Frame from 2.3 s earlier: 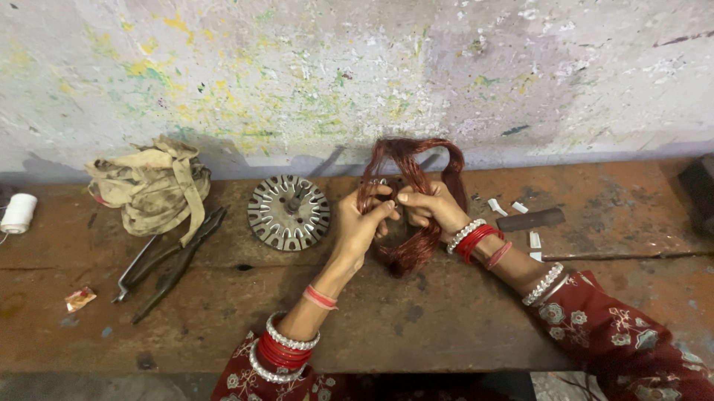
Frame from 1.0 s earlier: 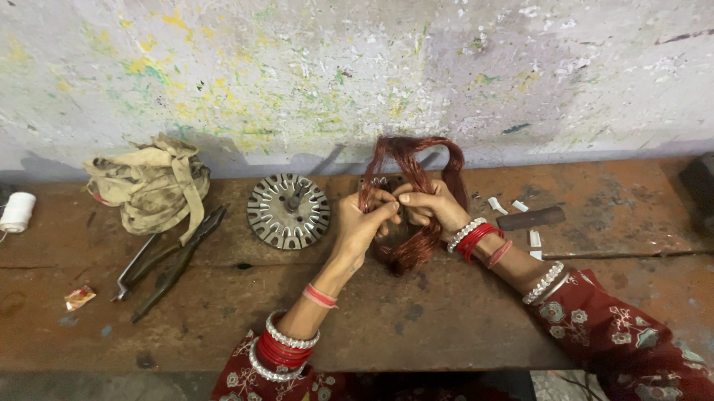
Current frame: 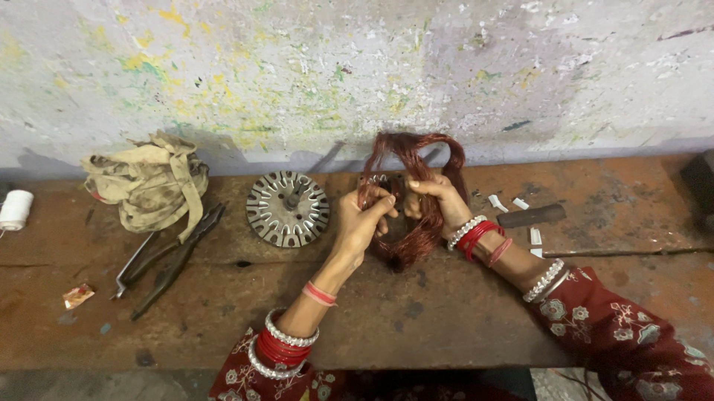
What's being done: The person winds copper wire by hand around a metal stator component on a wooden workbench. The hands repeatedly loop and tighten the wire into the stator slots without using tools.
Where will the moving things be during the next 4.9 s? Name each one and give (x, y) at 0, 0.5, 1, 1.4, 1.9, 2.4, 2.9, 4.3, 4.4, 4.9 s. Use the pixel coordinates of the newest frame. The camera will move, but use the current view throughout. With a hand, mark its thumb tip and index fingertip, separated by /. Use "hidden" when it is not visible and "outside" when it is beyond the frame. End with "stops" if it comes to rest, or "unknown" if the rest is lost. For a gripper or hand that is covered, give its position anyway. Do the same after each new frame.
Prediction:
left hand: (391, 199)/(391, 200) (393, 199)/(394, 197) (393, 199)/(394, 196) (394, 196)/(395, 193) (377, 186)/(386, 193) (371, 189)/(383, 193) (388, 193)/(390, 191) (393, 203)/(391, 200) (390, 200)/(391, 199) (386, 195)/(388, 197)
right hand: (412, 181)/(408, 190) (403, 196)/(404, 199) (401, 204)/(398, 205) (404, 198)/(405, 197) (418, 189)/(419, 191) (414, 184)/(434, 203) (405, 190)/(404, 196) (402, 190)/(407, 196) (405, 183)/(408, 196) (418, 173)/(411, 188)

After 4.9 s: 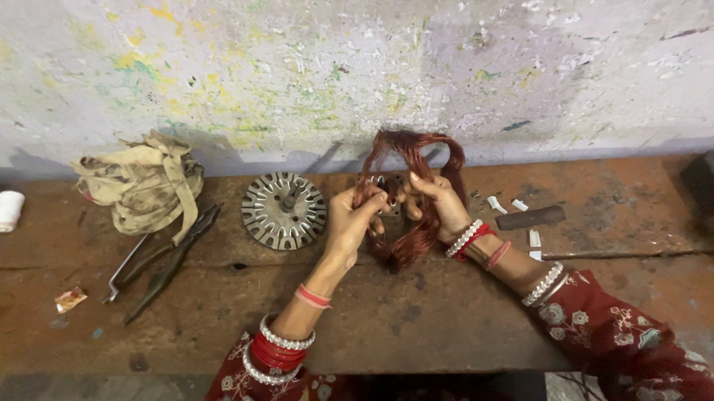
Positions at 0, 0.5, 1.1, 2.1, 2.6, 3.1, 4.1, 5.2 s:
left hand: (382, 197)/(385, 198) (385, 199)/(389, 199) (387, 200)/(390, 201) (374, 186)/(379, 189) (378, 197)/(378, 196) (386, 202)/(381, 197) (398, 215)/(384, 192) (384, 205)/(379, 197)
right hand: (415, 175)/(408, 190) (411, 177)/(407, 191) (414, 174)/(412, 191) (416, 176)/(409, 190) (412, 179)/(410, 196) (402, 195)/(396, 196) (400, 196)/(392, 197) (405, 181)/(398, 194)

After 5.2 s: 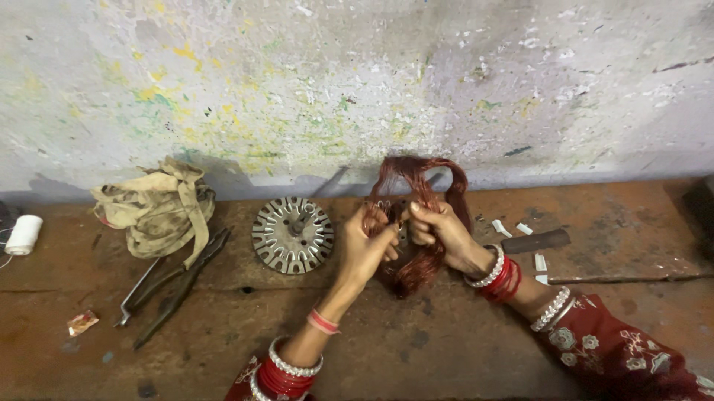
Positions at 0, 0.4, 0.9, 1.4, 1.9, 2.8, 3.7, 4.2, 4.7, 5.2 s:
left hand: (392, 229)/(387, 221) (388, 218)/(385, 217) (385, 219)/(388, 217) (396, 230)/(392, 230) (398, 232)/(395, 228) (373, 213)/(380, 215) (395, 233)/(392, 225) (389, 233)/(391, 221) (398, 233)/(398, 230) (388, 224)/(390, 228)
right hand: (412, 205)/(406, 218) (422, 195)/(415, 214) (426, 195)/(417, 211) (407, 216)/(396, 218) (406, 220)/(404, 226) (419, 209)/(437, 230) (411, 216)/(411, 229) (405, 221)/(405, 227) (408, 216)/(404, 226) (409, 213)/(402, 223)

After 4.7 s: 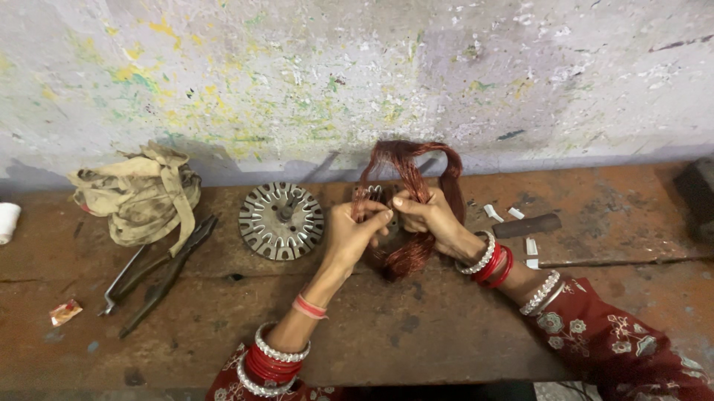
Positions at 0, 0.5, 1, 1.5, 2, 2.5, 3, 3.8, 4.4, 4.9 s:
right hand: (398, 200)/(394, 210) (399, 197)/(392, 206) (401, 195)/(395, 206) (397, 199)/(395, 208) (401, 192)/(418, 213) (412, 181)/(407, 200) (398, 199)/(392, 203) stops

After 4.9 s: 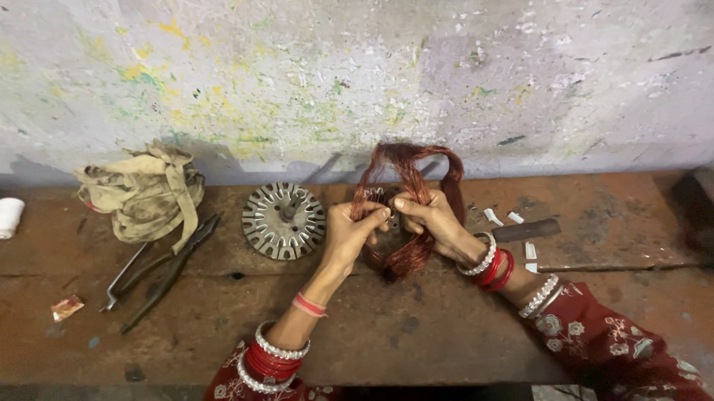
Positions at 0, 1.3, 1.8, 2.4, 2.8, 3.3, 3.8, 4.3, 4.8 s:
left hand: (384, 213)/(386, 212) (384, 210)/(386, 213) (379, 206)/(382, 209) (381, 208)/(383, 210) (383, 212)/(386, 214) (387, 215)/(389, 213) (385, 210)/(386, 213) (395, 223)/(392, 219) (391, 225)/(393, 214)
right hand: (399, 202)/(394, 205) (399, 201)/(395, 206) (401, 202)/(398, 206) (402, 200)/(399, 203) (410, 193)/(402, 202) (409, 195)/(401, 201) (416, 184)/(408, 200) stops

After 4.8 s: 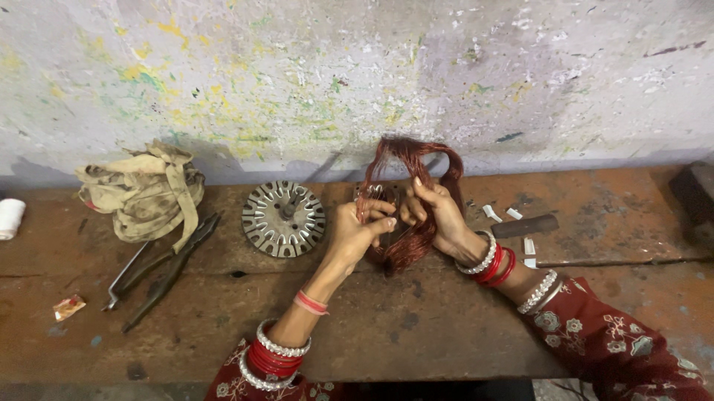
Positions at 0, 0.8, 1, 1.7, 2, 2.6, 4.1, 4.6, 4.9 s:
left hand: (391, 223)/(392, 212) (399, 228)/(393, 223) (399, 227)/(393, 223) (386, 205)/(387, 209) (375, 199)/(382, 203) (386, 209)/(390, 215) (384, 215)/(386, 211) (388, 216)/(389, 213) (384, 211)/(386, 210)
right hand: (418, 178)/(411, 195) (403, 200)/(399, 197) (402, 193)/(403, 205) (419, 176)/(414, 201) (417, 177)/(413, 202) (400, 192)/(409, 213) (401, 195)/(400, 210) (398, 204)/(394, 207) (401, 201)/(397, 204)

